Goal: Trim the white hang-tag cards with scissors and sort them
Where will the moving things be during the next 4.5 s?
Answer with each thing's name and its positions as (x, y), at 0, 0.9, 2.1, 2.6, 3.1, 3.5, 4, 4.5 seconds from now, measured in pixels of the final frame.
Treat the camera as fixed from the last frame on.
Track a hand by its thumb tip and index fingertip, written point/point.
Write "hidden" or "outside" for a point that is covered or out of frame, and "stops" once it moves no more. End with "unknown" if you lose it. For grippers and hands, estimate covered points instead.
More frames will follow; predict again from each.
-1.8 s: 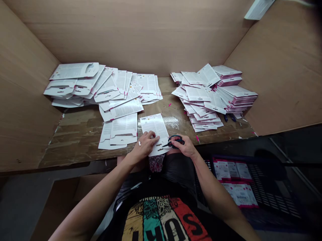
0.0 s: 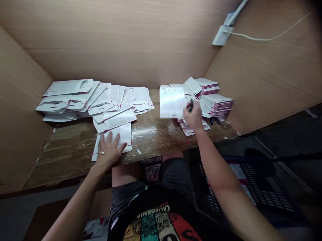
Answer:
black scissors: (191, 106) (165, 145) (162, 137) (162, 138) (161, 140) (161, 151) stops
white hang-tag card: (172, 102) (178, 92) stops
white hang-tag card: (120, 137) (146, 142) (147, 142) (147, 142) (147, 143) (146, 144) (146, 144) (145, 151)
left hand: (128, 146)/(124, 137) (147, 150)/(150, 143) (150, 150)/(154, 148) (152, 150)/(153, 149) (154, 177)/(156, 178) (151, 166)/(146, 160) (154, 151)/(154, 153) (152, 169)/(150, 172)
right hand: (185, 111)/(189, 112) (162, 145)/(161, 146) (161, 138)/(158, 138) (160, 139)/(157, 140) (159, 140)/(155, 140) (156, 163)/(158, 156) (157, 159)/(157, 155) (157, 163)/(157, 154)

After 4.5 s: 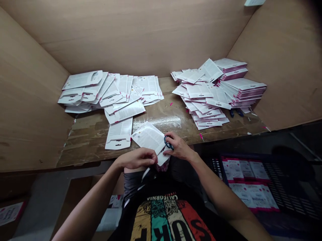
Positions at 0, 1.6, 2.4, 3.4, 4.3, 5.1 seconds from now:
black scissors: (169, 143) hidden (168, 137) (166, 134) (171, 141) (171, 139)
white hang-tag card: (151, 142) (192, 82) (192, 82) (192, 82) (192, 82) hidden
white hang-tag card: (119, 134) (143, 137) (150, 134) (150, 131) (155, 136) (198, 74)
white hang-tag card: hidden (117, 132) (125, 131) (125, 131) (125, 131) (151, 136)
left hand: (157, 160)/(156, 163) (141, 147)/(142, 139) (149, 144)/(151, 136) (155, 153)/(153, 156) (151, 157)/(159, 150) (152, 141)/(154, 129)

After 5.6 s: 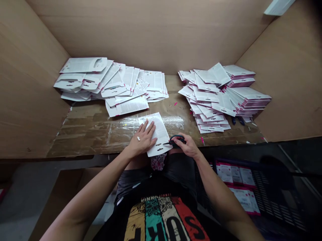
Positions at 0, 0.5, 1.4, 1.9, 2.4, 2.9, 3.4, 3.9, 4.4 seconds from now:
black scissors: (176, 141) (175, 139) (170, 133) (167, 145) (178, 133) (179, 135) (180, 136) (180, 136) (180, 133)
white hang-tag card: (155, 134) (156, 135) (159, 139) (157, 137) (158, 135) (202, 73) stops
white hang-tag card: (129, 106) (129, 106) (129, 106) (129, 106) (129, 106) (131, 108) (161, 135) (159, 132) (158, 132)
left hand: (155, 139)/(156, 126) (155, 138)/(156, 127) (163, 171)/(164, 169) (156, 155)/(153, 148) (157, 155)/(162, 143) (119, 120)/(110, 114) (154, 137)/(155, 133) (161, 134)/(156, 128) (165, 138)/(166, 139)
right hand: (174, 139)/(172, 140) (174, 140)/(172, 141) (168, 133)/(164, 133) (163, 154)/(166, 148) (170, 136)/(174, 136) unknown

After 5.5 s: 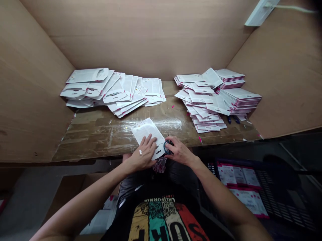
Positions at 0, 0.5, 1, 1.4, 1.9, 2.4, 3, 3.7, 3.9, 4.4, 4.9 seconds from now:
black scissors: (167, 147) (171, 139) (178, 133) (185, 127) (184, 129) (174, 133) (170, 135) (168, 140) (170, 134) (165, 136) (170, 142)
white hang-tag card: (150, 138) (150, 136) (173, 108) (196, 81) stops
white hang-tag card: hidden hidden hidden hidden hidden (131, 106) (150, 136) (153, 137) (152, 137) (147, 136) (151, 139)
left hand: (157, 162)/(158, 149) (151, 159)/(158, 148) (130, 112)/(125, 105) (164, 129)/(168, 136) (152, 131)/(150, 139) (120, 106)/(117, 107) (151, 139)/(153, 132) (154, 137)/(157, 129) (154, 138)/(158, 135) (162, 166)/(164, 167) (157, 161)/(153, 152)
right hand: (164, 157)/(164, 150) (164, 141)/(167, 141) unknown

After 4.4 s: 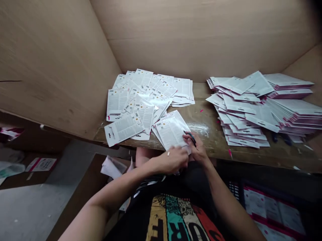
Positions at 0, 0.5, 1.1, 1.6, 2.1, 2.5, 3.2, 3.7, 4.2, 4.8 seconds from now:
black scissors: (191, 137) (196, 145) (192, 141) (262, 102) (197, 141) (198, 143) (200, 139) (185, 142) (187, 159) (192, 139)
white hang-tag card: (172, 134) (176, 138) (176, 134) (229, 88) (244, 88) stops
left hand: (184, 167)/(186, 168) (178, 160)/(175, 151) (169, 152)/(176, 147) (176, 144)/(174, 133) (174, 144)/(178, 136) (174, 145)/(178, 137) (175, 145)/(177, 137) (178, 156)/(177, 137) (177, 156)/(177, 137) (175, 150)/(179, 141)
right hand: (189, 139)/(185, 136) (189, 148)/(189, 145) (185, 142)/(187, 139) (247, 98)/(240, 103) (193, 143)/(190, 141) (195, 143)/(191, 143) (196, 141)/(192, 140) (188, 147)/(184, 145) (187, 159)/(185, 160) (186, 139)/(190, 138)

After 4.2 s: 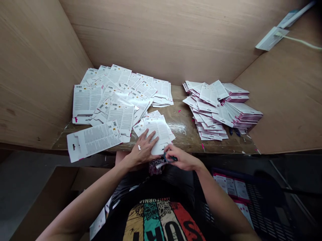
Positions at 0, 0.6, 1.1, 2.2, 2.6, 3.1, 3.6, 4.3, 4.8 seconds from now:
black scissors: (169, 158) (172, 139) (202, 112) (175, 141) (178, 139) (163, 139) (170, 143) (197, 123) (176, 142)
white hang-tag card: (159, 137) (160, 134) (183, 108) (210, 94) (210, 94) (210, 94) (210, 94) (210, 94) hidden
white hang-tag card: hidden hidden (157, 134) (157, 136) (157, 136) (155, 135) (157, 134) (175, 120) (199, 98)
left hand: (158, 157)/(158, 138) (157, 151)/(160, 141) (158, 150)/(157, 138) (156, 150)/(158, 139) (156, 151)/(158, 139) (159, 157)/(158, 139) (155, 151)/(157, 142) (162, 146)/(164, 132) (156, 145)/(158, 137)
right hand: (168, 158)/(167, 160) (166, 140)/(171, 138) (197, 111)/(198, 112) (173, 142)/(170, 141) (175, 141)/(171, 142) (166, 143)/(163, 143) (163, 150)/(167, 146) (191, 120)/(192, 121) (172, 143)/(170, 142)

